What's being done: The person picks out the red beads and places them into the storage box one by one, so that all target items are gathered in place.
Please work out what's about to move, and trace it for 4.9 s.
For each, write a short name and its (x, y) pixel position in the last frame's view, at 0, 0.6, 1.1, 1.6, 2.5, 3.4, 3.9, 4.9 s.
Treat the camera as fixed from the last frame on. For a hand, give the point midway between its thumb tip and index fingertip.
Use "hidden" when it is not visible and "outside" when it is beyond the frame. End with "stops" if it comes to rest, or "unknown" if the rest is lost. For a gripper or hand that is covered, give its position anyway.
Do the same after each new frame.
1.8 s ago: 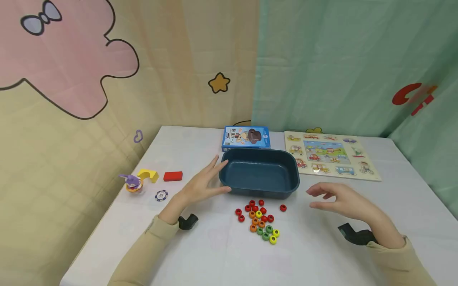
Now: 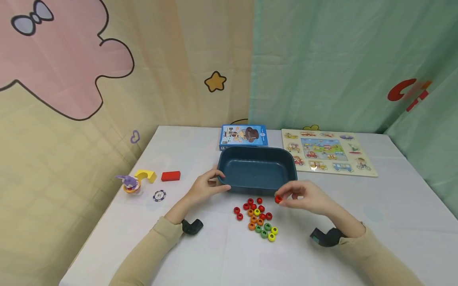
red bead: (278, 199) (237, 156) (234, 166) stops
red bead: (269, 216) (269, 216) (269, 216) (269, 216) (269, 216) (269, 215) (260, 171) (247, 165)
right hand: (277, 200) (235, 157) (232, 166) (232, 155) (270, 212) (269, 217) (262, 175) (243, 165)

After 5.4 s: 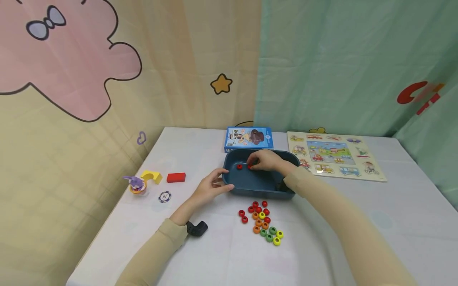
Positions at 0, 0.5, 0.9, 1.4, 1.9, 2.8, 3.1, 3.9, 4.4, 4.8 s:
red bead: (266, 211) (266, 211) (266, 211) (266, 211) (266, 211) (258, 161) (260, 167) stops
right hand: (247, 167) (253, 165) (266, 208) (267, 212) (265, 214) (256, 161) (257, 167) (258, 158) (264, 208) (265, 218)

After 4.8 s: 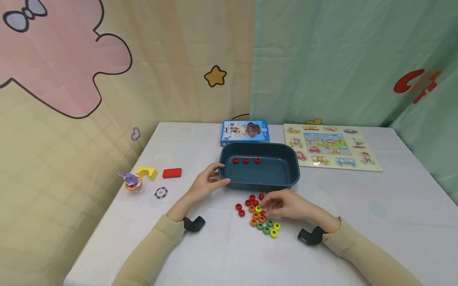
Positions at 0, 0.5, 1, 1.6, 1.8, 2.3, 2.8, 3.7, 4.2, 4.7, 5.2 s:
red bead: (263, 213) (262, 213) (268, 186) (242, 159) (237, 165) (235, 168) stops
red bead: (261, 196) (261, 196) (261, 196) (261, 196) (261, 196) (261, 196) (261, 196) (261, 196) (261, 196) (261, 203) (252, 157)
right hand: (262, 213) (261, 215) (266, 187) (239, 159) (234, 164) (232, 167) (233, 165) (259, 206) (260, 203) (258, 206) (249, 160)

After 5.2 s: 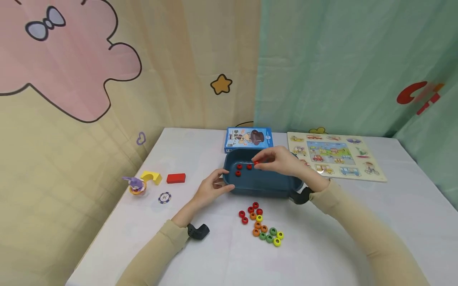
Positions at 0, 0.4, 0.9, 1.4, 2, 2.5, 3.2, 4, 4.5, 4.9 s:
red bead: (255, 163) (249, 163) (248, 172) stops
red bead: (259, 211) (259, 211) (259, 211) (259, 211) (259, 211) (259, 211) (257, 211) (259, 167) (256, 160) (255, 165)
right hand: (252, 166) (245, 164) (244, 172) (245, 170) (262, 183) (259, 212) (257, 213) (257, 168) (254, 162) (252, 165)

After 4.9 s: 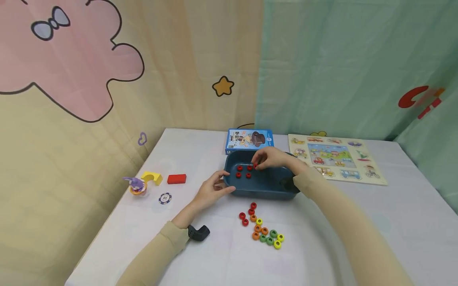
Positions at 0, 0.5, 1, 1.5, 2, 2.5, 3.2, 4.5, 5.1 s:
red bead: (253, 206) (253, 206) (253, 206) (253, 206) (253, 206) (255, 207) (257, 209) (264, 162) (267, 168)
right hand: (253, 166) (256, 173) (261, 156) (254, 201) (250, 210) (253, 210) (254, 211) (262, 162) (265, 167)

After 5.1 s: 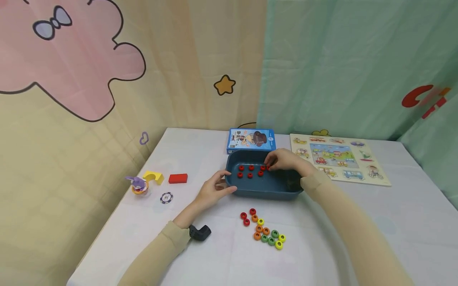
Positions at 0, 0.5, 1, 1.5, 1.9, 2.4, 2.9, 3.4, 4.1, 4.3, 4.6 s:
red bead: (253, 211) (253, 211) (253, 211) (253, 211) (252, 212) (259, 196) (264, 158) (268, 170) (267, 174) (268, 175) hidden
right hand: (266, 168) (263, 160) (251, 206) (251, 210) (250, 214) (259, 197) (263, 159) (265, 170) (265, 170) (263, 158) (251, 173)

